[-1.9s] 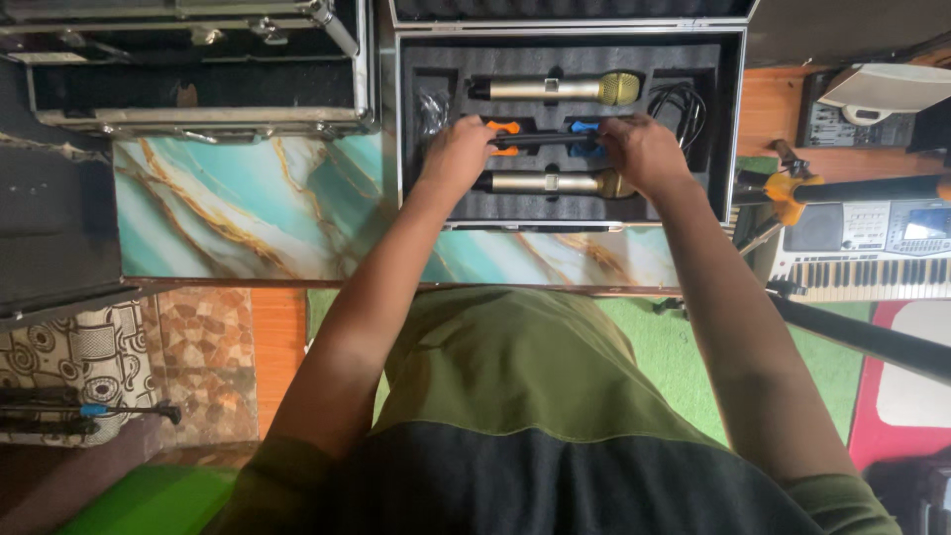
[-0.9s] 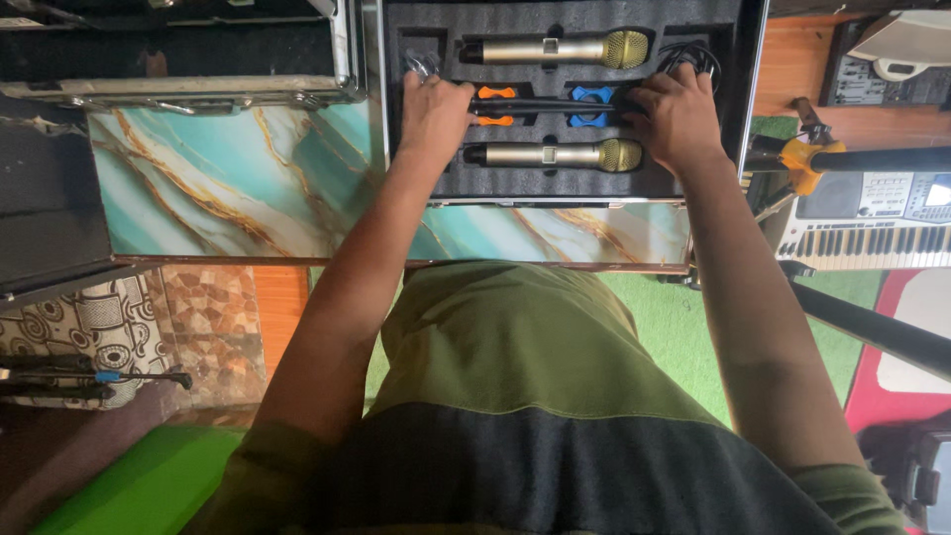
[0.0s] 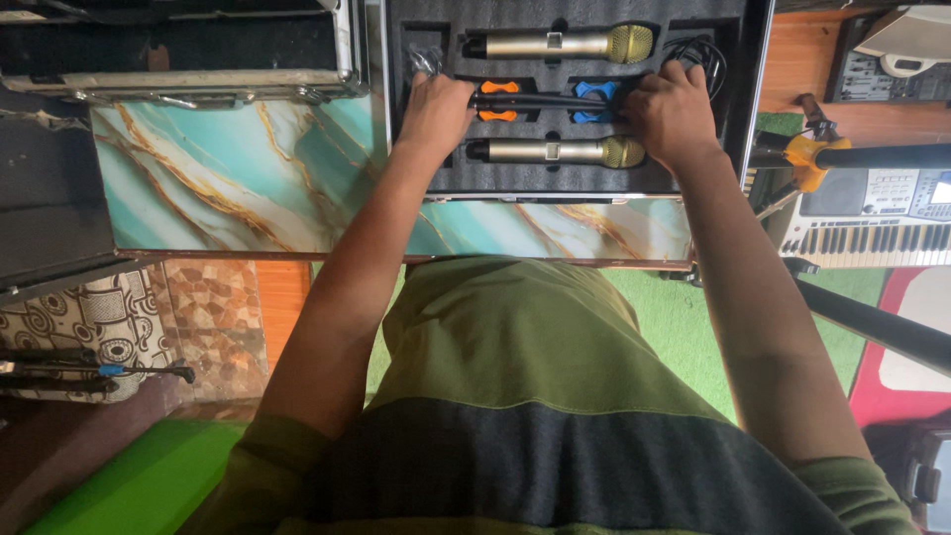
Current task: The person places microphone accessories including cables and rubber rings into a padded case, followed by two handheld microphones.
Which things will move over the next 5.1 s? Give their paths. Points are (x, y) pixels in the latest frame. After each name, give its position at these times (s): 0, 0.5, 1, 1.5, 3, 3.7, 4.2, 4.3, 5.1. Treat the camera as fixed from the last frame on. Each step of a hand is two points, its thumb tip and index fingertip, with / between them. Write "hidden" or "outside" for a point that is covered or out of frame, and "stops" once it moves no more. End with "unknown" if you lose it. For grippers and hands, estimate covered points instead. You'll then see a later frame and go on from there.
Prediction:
black antenna rod: hidden hidden hidden hidden (528, 228) (503, 131) (545, 109) (543, 104) (543, 99)
left hand: (472, 111)/(470, 102) (473, 114)/(468, 106) (468, 159)/(454, 111) (430, 213)/(423, 191) (463, 252)/(466, 234) (519, 137)/(514, 129) (474, 106)/(473, 99) (472, 104)/(469, 98) (470, 95)/(467, 94)
right hand: (624, 125)/(630, 115) (630, 111)/(633, 107) (636, 153)/(637, 127) (615, 223)/(619, 203) (634, 210)/(635, 206) (555, 201)/(557, 177) (615, 135)/(620, 118) (622, 115)/(622, 95) (617, 109)/(617, 90)

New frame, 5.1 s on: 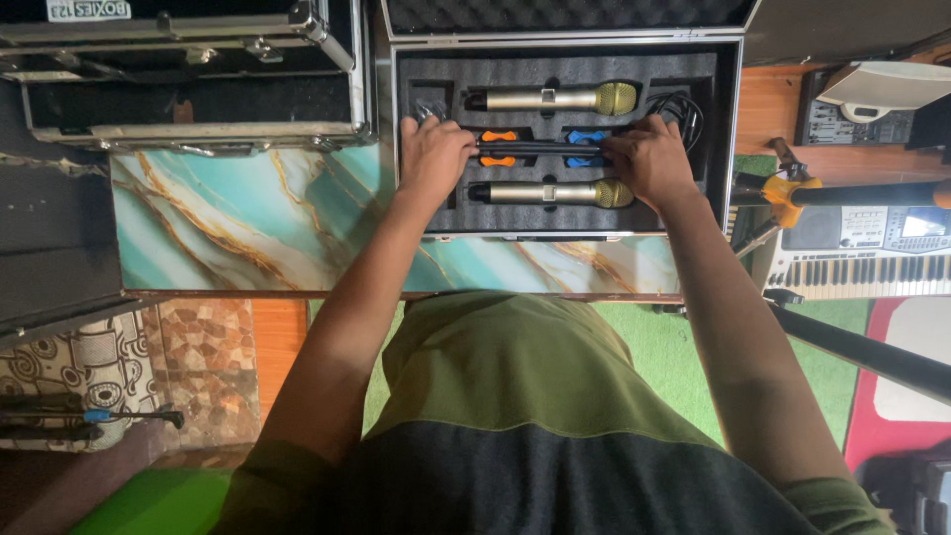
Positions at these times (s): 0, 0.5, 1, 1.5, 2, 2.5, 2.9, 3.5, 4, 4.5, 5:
left hand: (475, 147)/(471, 146) (474, 146)/(468, 146) (470, 151)/(469, 133) (481, 168)/(467, 121) (441, 261)/(418, 175) (390, 238)/(382, 277) (495, 279)/(492, 260) (476, 357)/(518, 311) outside/(666, 531) outside outside
right hand: (608, 159)/(607, 142) (611, 159)/(605, 142) (613, 162)/(611, 135) (646, 163)/(658, 131) (702, 234)/(727, 179) (724, 245)/(708, 285) (724, 309)/(733, 290) (625, 521)/(669, 514) outside outside outside

